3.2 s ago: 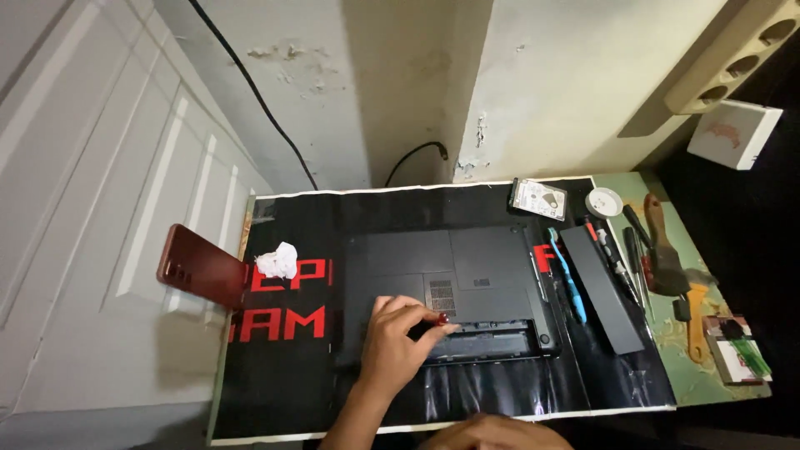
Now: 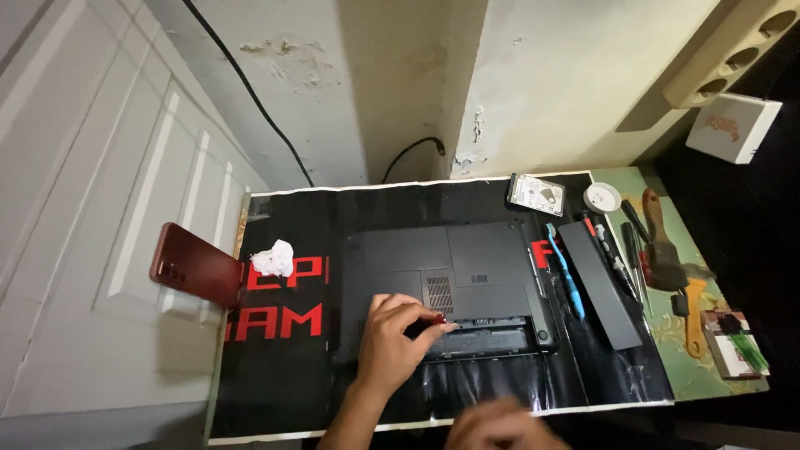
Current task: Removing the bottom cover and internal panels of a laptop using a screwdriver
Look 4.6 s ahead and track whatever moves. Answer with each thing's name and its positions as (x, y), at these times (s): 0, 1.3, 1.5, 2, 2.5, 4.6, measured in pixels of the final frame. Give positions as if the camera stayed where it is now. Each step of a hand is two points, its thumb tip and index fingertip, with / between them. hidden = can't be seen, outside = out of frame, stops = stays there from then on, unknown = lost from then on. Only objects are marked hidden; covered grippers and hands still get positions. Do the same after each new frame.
left hand: (454, 327)/(436, 323) (438, 324)/(444, 313) (439, 324)/(445, 312) (444, 323)/(446, 310) (440, 323)/(444, 311) (425, 50)/(442, 60)
right hand: outside (435, 323)/(439, 309) (434, 323)/(439, 309) (440, 322)/(441, 305) (439, 319)/(440, 303) (440, 311)/(440, 295)

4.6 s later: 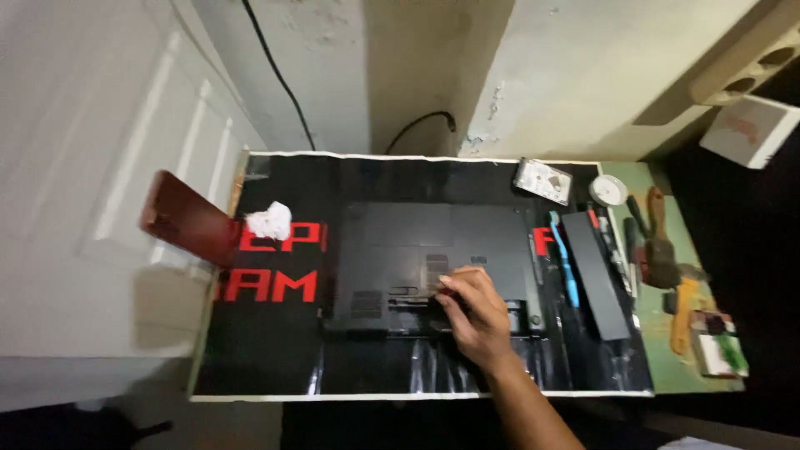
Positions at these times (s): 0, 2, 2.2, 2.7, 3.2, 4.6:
small red screwdriver: (441, 288) (438, 301) (443, 301) (435, 304) (428, 295) (556, 286)
right hand: (441, 295)/(443, 279) (431, 309)/(436, 292) (435, 308)/(443, 289) (436, 309)/(439, 292) (436, 308)/(431, 292) (552, 287)/(565, 267)

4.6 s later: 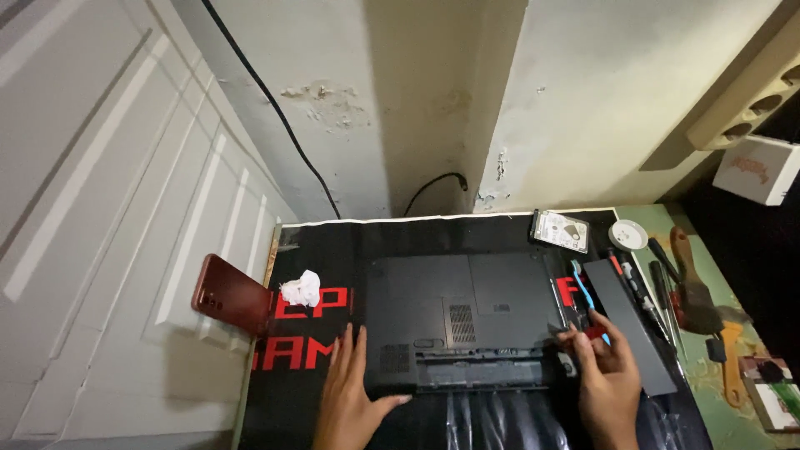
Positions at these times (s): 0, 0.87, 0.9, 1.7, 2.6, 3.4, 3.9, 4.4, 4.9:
small red screwdriver: (585, 334) (474, 273) (472, 279) (473, 295) (448, 312) (457, 313) (452, 312) (454, 305) (456, 311)
black laptop: (465, 320) (461, 300) stops
left hand: (409, 395)/(359, 324) (438, 278)/(438, 266) (439, 276)/(440, 269) (442, 288)/(446, 290) (445, 309)/(457, 302) (463, 326)/(452, 314) (459, 322)/(462, 315) (459, 323)/(449, 311) (463, 326)/(447, 317)
right hand: (580, 335)/(591, 313) (464, 286)/(468, 252) (463, 292)/(466, 260) (468, 310)/(469, 281) (457, 329)/(449, 309) (456, 324)/(452, 301) (456, 320)/(450, 304) (456, 315)/(451, 299) (448, 325)/(453, 319)

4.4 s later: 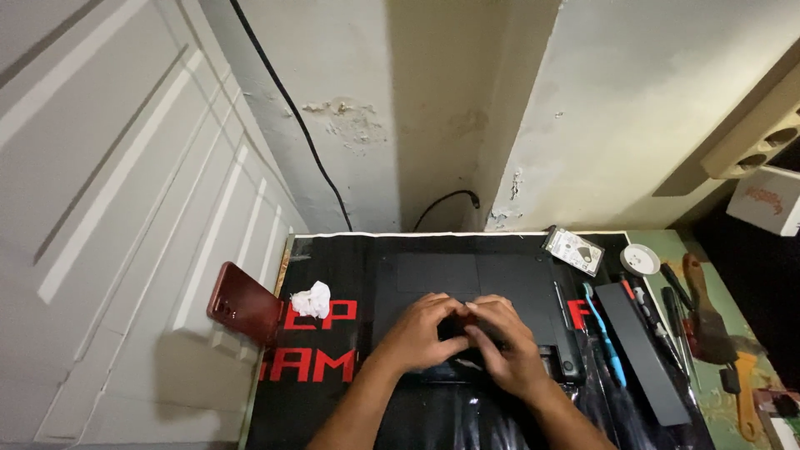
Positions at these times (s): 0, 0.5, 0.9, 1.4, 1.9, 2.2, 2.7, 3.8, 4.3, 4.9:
small red screwdriver: (466, 320) (468, 326) (463, 328) (463, 323) (496, 332) hidden hidden hidden hidden hidden
black plastic laptop access cover: (500, 288) (500, 288) (500, 288) (500, 288) (500, 288) (500, 288) (490, 301) (487, 295) (485, 292) (501, 302)
left hand: (470, 339)/(461, 326) (474, 342)/(458, 332) (473, 341)/(482, 329) (470, 343)/(456, 328) (445, 352)/(439, 287) (447, 353)/(440, 287) (446, 353)/(440, 287) (451, 348)/(441, 288) stops
right hand: (469, 330)/(464, 313) (461, 340)/(466, 334) (468, 335)/(463, 321) (467, 333)/(462, 316) (480, 337)/(477, 315) (466, 350)/(462, 331) (463, 347)/(465, 332) (464, 338)/(483, 343) (466, 334)/(477, 334) (494, 332)/(486, 292)

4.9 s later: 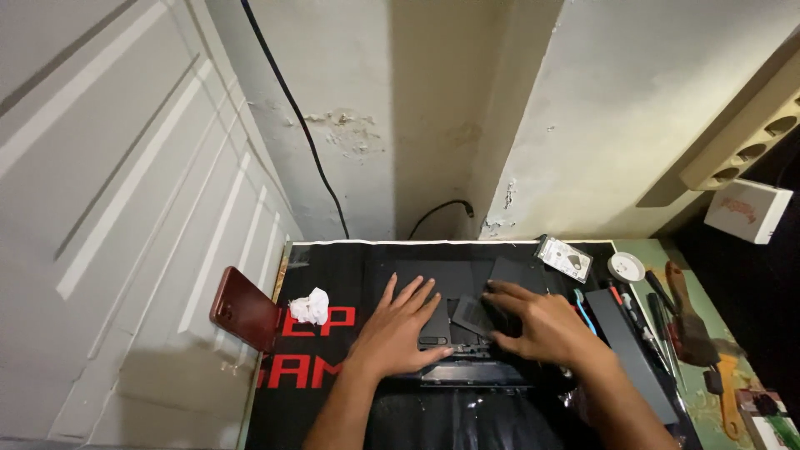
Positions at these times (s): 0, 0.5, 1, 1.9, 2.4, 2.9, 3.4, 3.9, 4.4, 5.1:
small red screwdriver: hidden hidden hidden outside (782, 347) (748, 332) (713, 317) (546, 266) (545, 275) (542, 274)
black plastic laptop access cover: (502, 302) (506, 305) (579, 288) (769, 314) (727, 300) (720, 293) stops
left hand: (451, 350)/(441, 294) (452, 350)/(442, 293) (451, 351)/(442, 293) (453, 352)/(444, 294) (453, 352)/(443, 294) (454, 351)/(443, 293) (451, 351)/(442, 292) (456, 345)/(455, 300) (449, 328)/(469, 324) (427, 317)/(438, 318)
right hand: (491, 335)/(483, 297) (503, 351)/(486, 322) (590, 308)/(593, 295) (778, 341)/(793, 352) (727, 328)/(751, 336) (729, 318)/(743, 333) (694, 318)/(696, 301) (532, 263)/(545, 240) (536, 275)/(545, 252) (536, 276)/(546, 253)

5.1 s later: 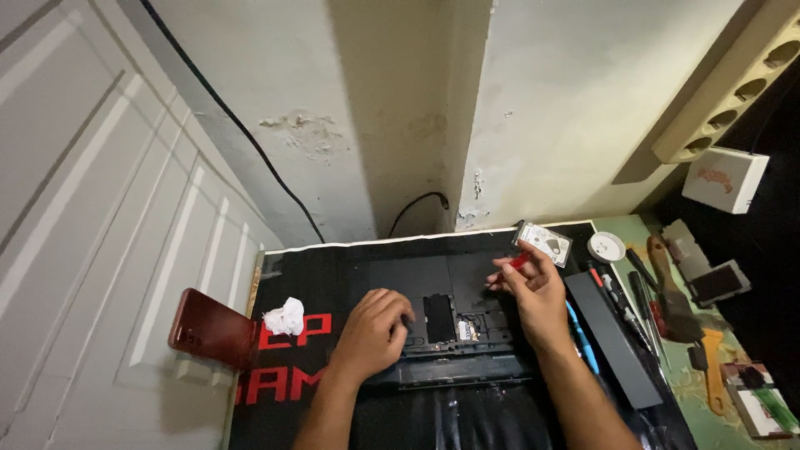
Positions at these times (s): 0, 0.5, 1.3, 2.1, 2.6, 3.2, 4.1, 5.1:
small red screwdriver: (514, 265) (513, 265) (494, 275) (558, 266) (493, 266) (482, 272) (478, 270) (473, 272)
left hand: (398, 321)/(409, 321) (420, 327)/(426, 308) (372, 294)/(363, 273) (384, 302)/(384, 278) (443, 336)/(446, 311) stops
right hand: (507, 268)/(517, 243) (508, 268)/(518, 242) (486, 285)/(498, 248) (550, 267)/(564, 247) (483, 274)/(495, 242) (471, 279)/(475, 255) (470, 279)/(474, 251) (468, 282)/(475, 245)

